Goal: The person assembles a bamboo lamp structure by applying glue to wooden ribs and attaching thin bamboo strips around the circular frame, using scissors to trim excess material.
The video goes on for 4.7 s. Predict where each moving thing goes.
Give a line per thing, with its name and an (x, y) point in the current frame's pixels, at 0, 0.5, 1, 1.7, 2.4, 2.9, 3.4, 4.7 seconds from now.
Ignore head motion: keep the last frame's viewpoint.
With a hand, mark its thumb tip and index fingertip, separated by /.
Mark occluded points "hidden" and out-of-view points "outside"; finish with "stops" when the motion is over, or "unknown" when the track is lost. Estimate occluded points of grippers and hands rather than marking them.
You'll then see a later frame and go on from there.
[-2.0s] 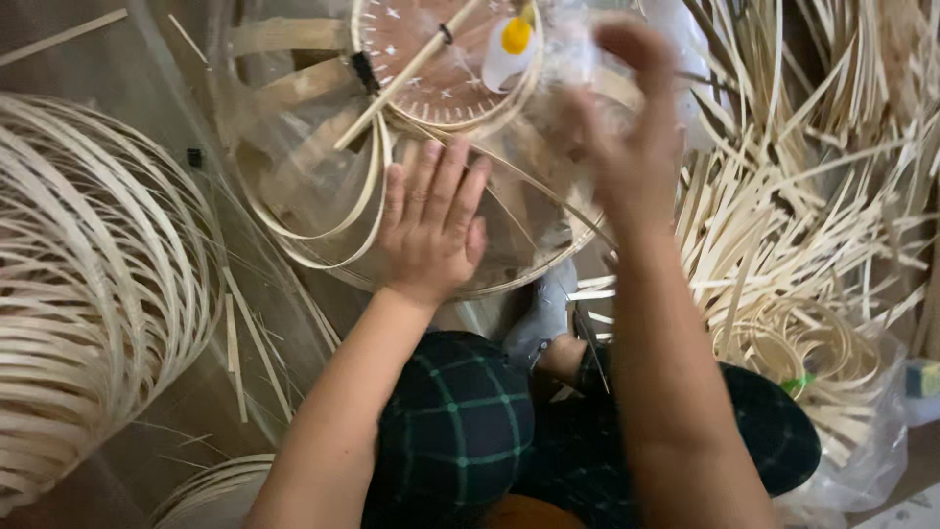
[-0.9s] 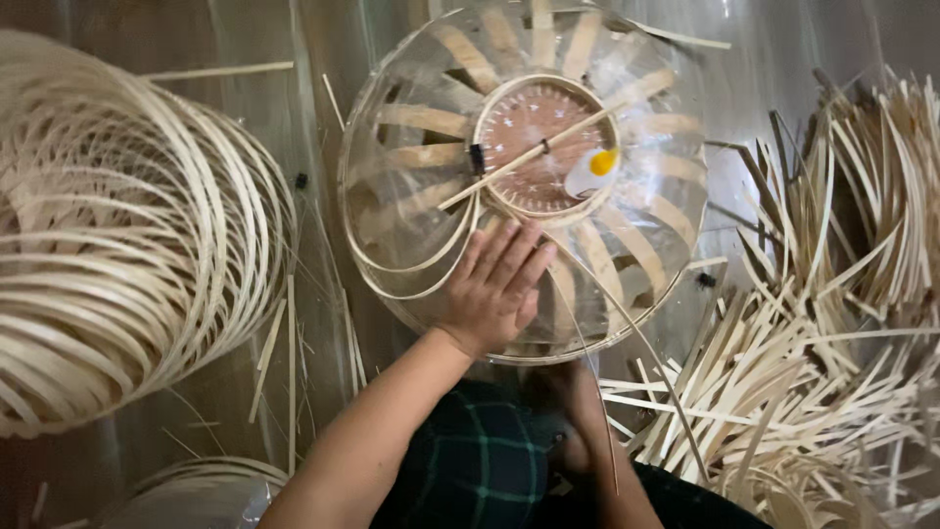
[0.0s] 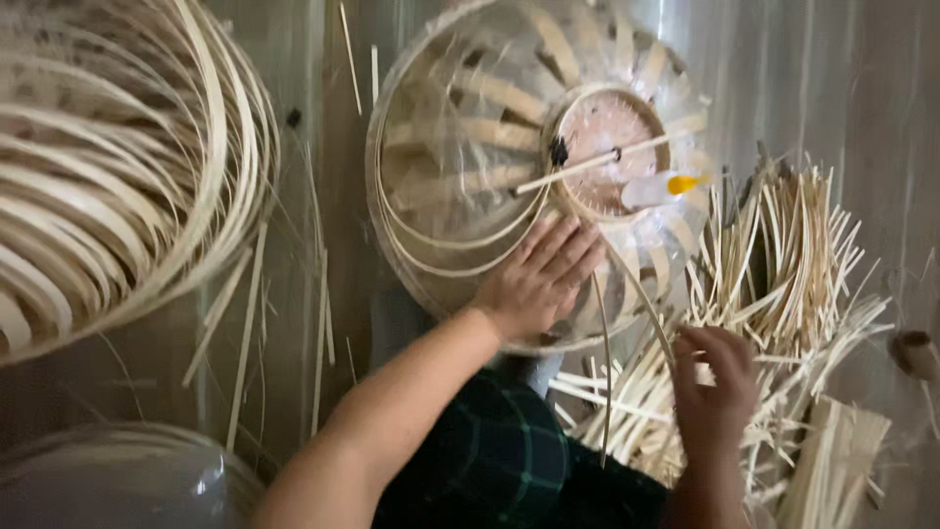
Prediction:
black binder clip: (701, 357) (612, 328) (600, 272) (582, 182) (576, 181) (575, 180) (581, 187) (582, 168)
thin bamboo strip: (607, 353) (584, 394) (585, 343) (541, 244) (504, 158) (503, 154) hidden (576, 321)
thin bamboo strip: (654, 323) (620, 274) (613, 273) (586, 353) (586, 334) (580, 336) (584, 325) (630, 280)
right hand: (671, 343)/(677, 338) (591, 306)/(599, 299) (599, 305)/(596, 298) (584, 190)/(598, 165) (580, 186)/(593, 176) (574, 185)/(592, 171) (591, 177)/(600, 168) (581, 424)/(558, 393)

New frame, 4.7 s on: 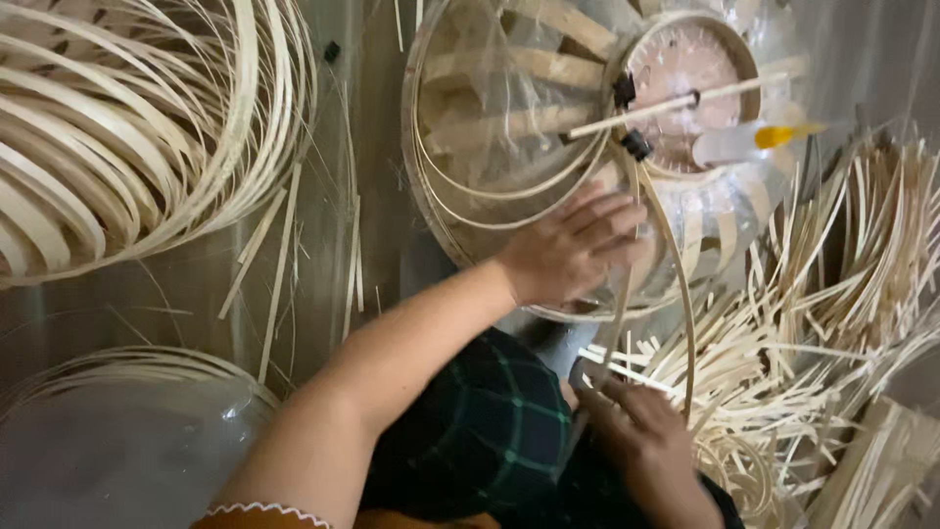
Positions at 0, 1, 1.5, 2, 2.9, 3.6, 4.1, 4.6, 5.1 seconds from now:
round bamboo lamp frame: (617, 125) (634, 126) (630, 128) (640, 134) (639, 127) (636, 133) stops
thin bamboo strip: (617, 316) (631, 263) (623, 257) (625, 253) (606, 258) (608, 270) (609, 259) (610, 261) (607, 273)
thin bamboo strip: (684, 287) (684, 287) (684, 287) (684, 287) (699, 261) (703, 284) (644, 268) (639, 264) (623, 285)
left hand: (612, 269)/(647, 246) (461, 229)/(436, 193) (476, 243)/(452, 209) (477, 244)/(452, 208) (458, 243)/(445, 207) (460, 237)/(453, 209) (458, 235)/(454, 208) (455, 240)/(452, 203) (453, 239)/(446, 215)
right hand: (605, 427)/(585, 392) (515, 280)/(494, 252) (497, 266)/(483, 243) (493, 264)/(480, 240) (640, 329)/(658, 311) (558, 353)/(558, 326) (506, 282)/(491, 249) (490, 282)/(479, 251) (517, 329)/(513, 299)

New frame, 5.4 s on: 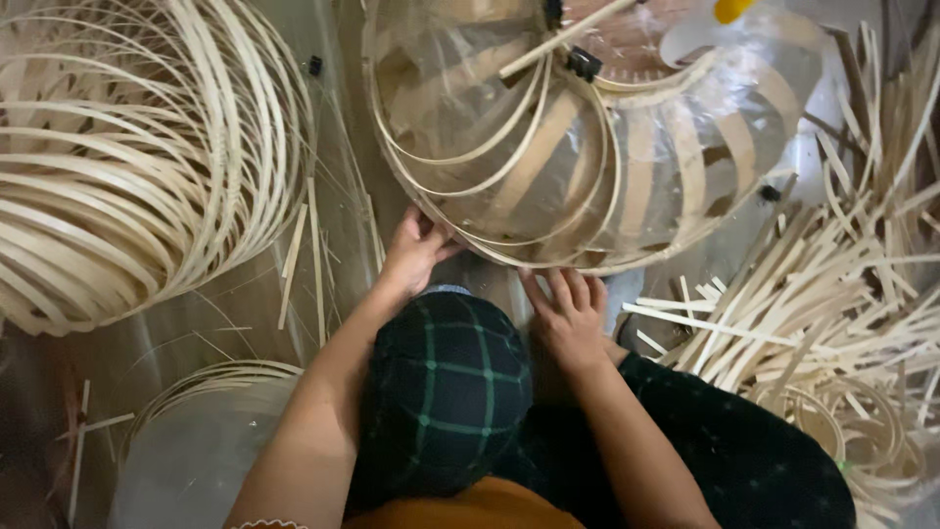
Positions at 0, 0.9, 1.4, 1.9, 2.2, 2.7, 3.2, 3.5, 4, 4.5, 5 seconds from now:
round bamboo lamp frame: (595, 66) (618, 60) (583, 91) (581, 95) (588, 80) stops
thin bamboo strip: (558, 231) (458, 153) stops
thin bamboo strip: (587, 240) (474, 184) stops
pair of thin bamboo strips: hidden hidden hidden hidden hidden (756, 281) (759, 276) (784, 276) (842, 290) (617, 311) (608, 312)
left hand: (447, 220)/(441, 196) (434, 215)/(413, 185) (475, 285)/(463, 219) (427, 151)/(382, 93) (387, 121)/(350, 78) (347, 214)/(327, 192) (360, 237)/(340, 216) (357, 233)/(340, 212) (420, 244)/(400, 193) (578, 281)/(594, 262) (546, 236)/(560, 221)
right hand: (536, 301)/(524, 267) (721, 263)/(745, 249) (724, 220)/(714, 206) (592, 278)/(578, 279) (586, 288)/(585, 278) (716, 284)/(735, 287) (735, 297)/(747, 300) (751, 293)/(749, 297) (806, 316)/(804, 307) (639, 326)/(639, 308) (622, 330)/(626, 316)

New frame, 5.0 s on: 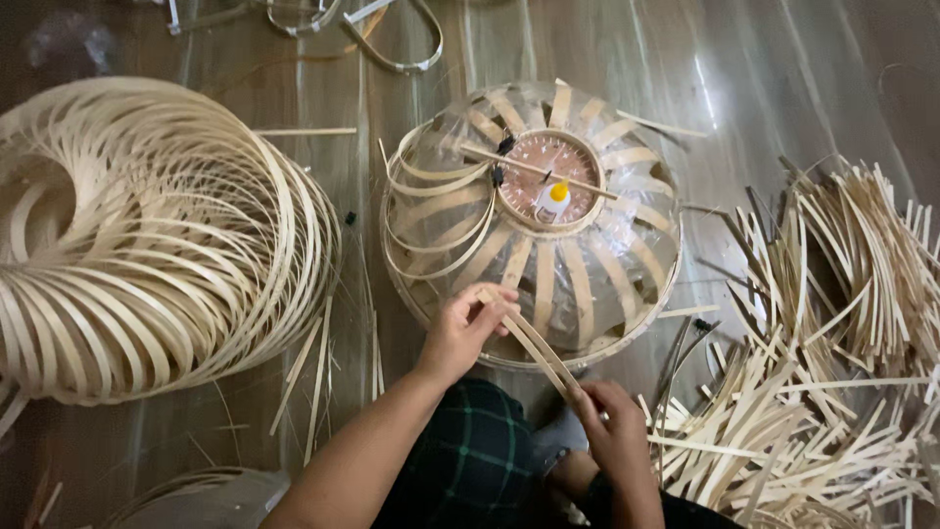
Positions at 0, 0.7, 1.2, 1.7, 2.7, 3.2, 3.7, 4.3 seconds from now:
pair of thin bamboo strips: (555, 370) (540, 372) (726, 405) (718, 449) (785, 472) (584, 372) (559, 358) (569, 319)
left hand: (504, 303)/(514, 296) (497, 299)/(501, 282) (493, 305)/(499, 280) (489, 311)/(498, 294) (491, 307)/(501, 296) (533, 329)/(542, 307) (524, 310)/(531, 302) (527, 283)/(529, 247)
right hand: (571, 393)/(574, 383) (554, 395)/(548, 390) (705, 425)/(686, 426) (705, 447)/(709, 446) (750, 463)/(757, 463) (599, 408)/(597, 394) (558, 380)/(539, 366) (570, 357)/(573, 333)

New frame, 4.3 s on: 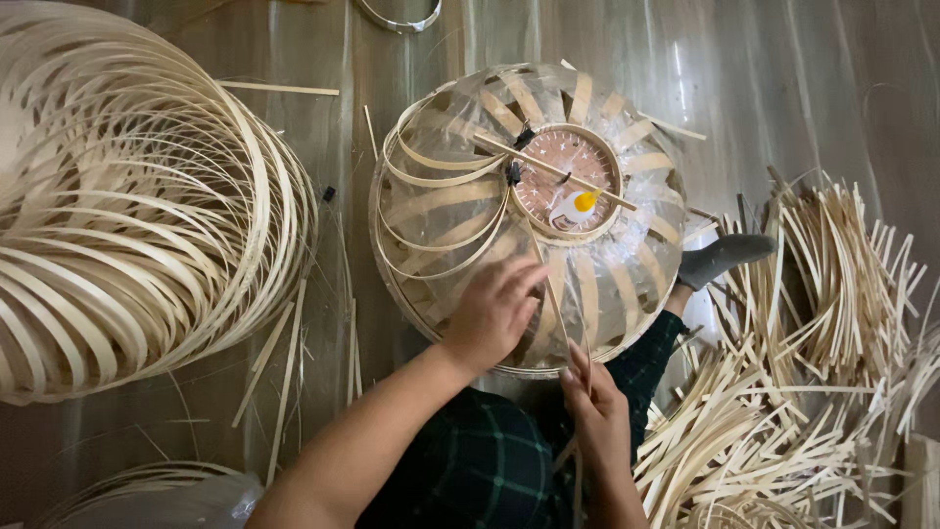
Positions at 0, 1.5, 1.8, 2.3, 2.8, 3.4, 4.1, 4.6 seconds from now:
white glue bottle with yellow cap: (574, 209) (574, 209) (574, 209) (574, 209) (574, 209) (574, 209) (588, 239) (556, 258)
pair of thin bamboo strips: (573, 338) (586, 315) (587, 303) (580, 299) (578, 297) (592, 324) (586, 320) (559, 345)
right hand: (568, 375)/(571, 348) (612, 342)/(616, 332) (605, 332)/(609, 320) (591, 319)/(594, 304) (591, 319)/(593, 304) (615, 291)/(637, 261) (580, 254)/(597, 238) (547, 268)/(575, 244)

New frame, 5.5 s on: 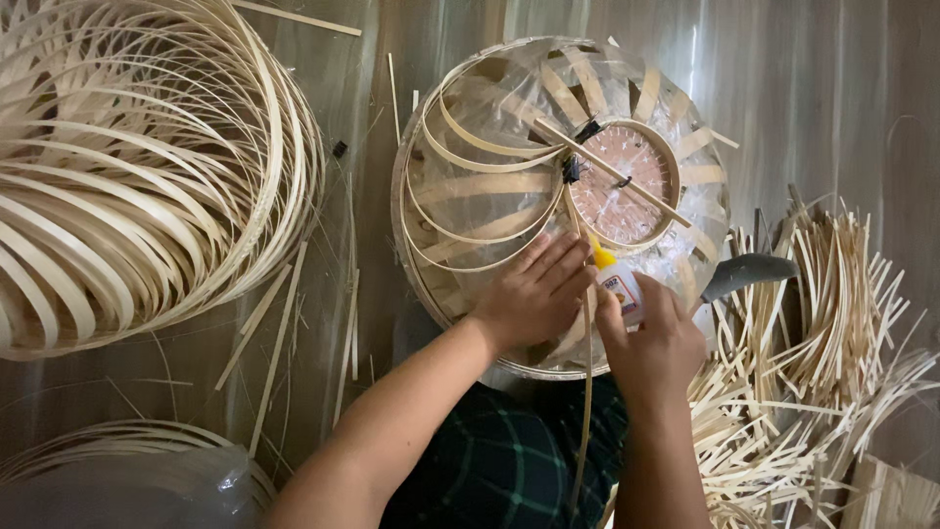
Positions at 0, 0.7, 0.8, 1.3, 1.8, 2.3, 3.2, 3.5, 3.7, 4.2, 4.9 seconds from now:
white glue bottle with yellow cap: (617, 285) (616, 281) (629, 276) (671, 166) (661, 165) stops
black binder clip: hidden hidden hidden hidden hidden hidden hidden (739, 358) (739, 358) (728, 361) (714, 389)
pair of thin bamboo strips: (589, 353) (590, 354) (591, 354) (623, 326) (625, 325) (599, 327) (632, 379) (628, 378) (627, 377) (637, 369) (627, 353)
left hand: (578, 299)/(589, 265) (580, 301)/(592, 264) (582, 300)/(593, 263) (583, 302)/(597, 271) (582, 296)/(589, 272) (580, 294)/(599, 260) (588, 301)/(606, 271) (598, 303)/(612, 275) (594, 310)/(612, 282) (604, 311)/(621, 283) (586, 299)/(608, 270)
right hand: (607, 292)/(635, 274) (606, 283)/(632, 268) (623, 285)/(638, 271) (651, 177)/(683, 161) (653, 184)/(696, 171) (608, 285)/(618, 277) (665, 436)/(665, 431) (640, 403)/(646, 398) (668, 377)/(686, 365) (679, 367)/(684, 362) (702, 388)/(708, 390)

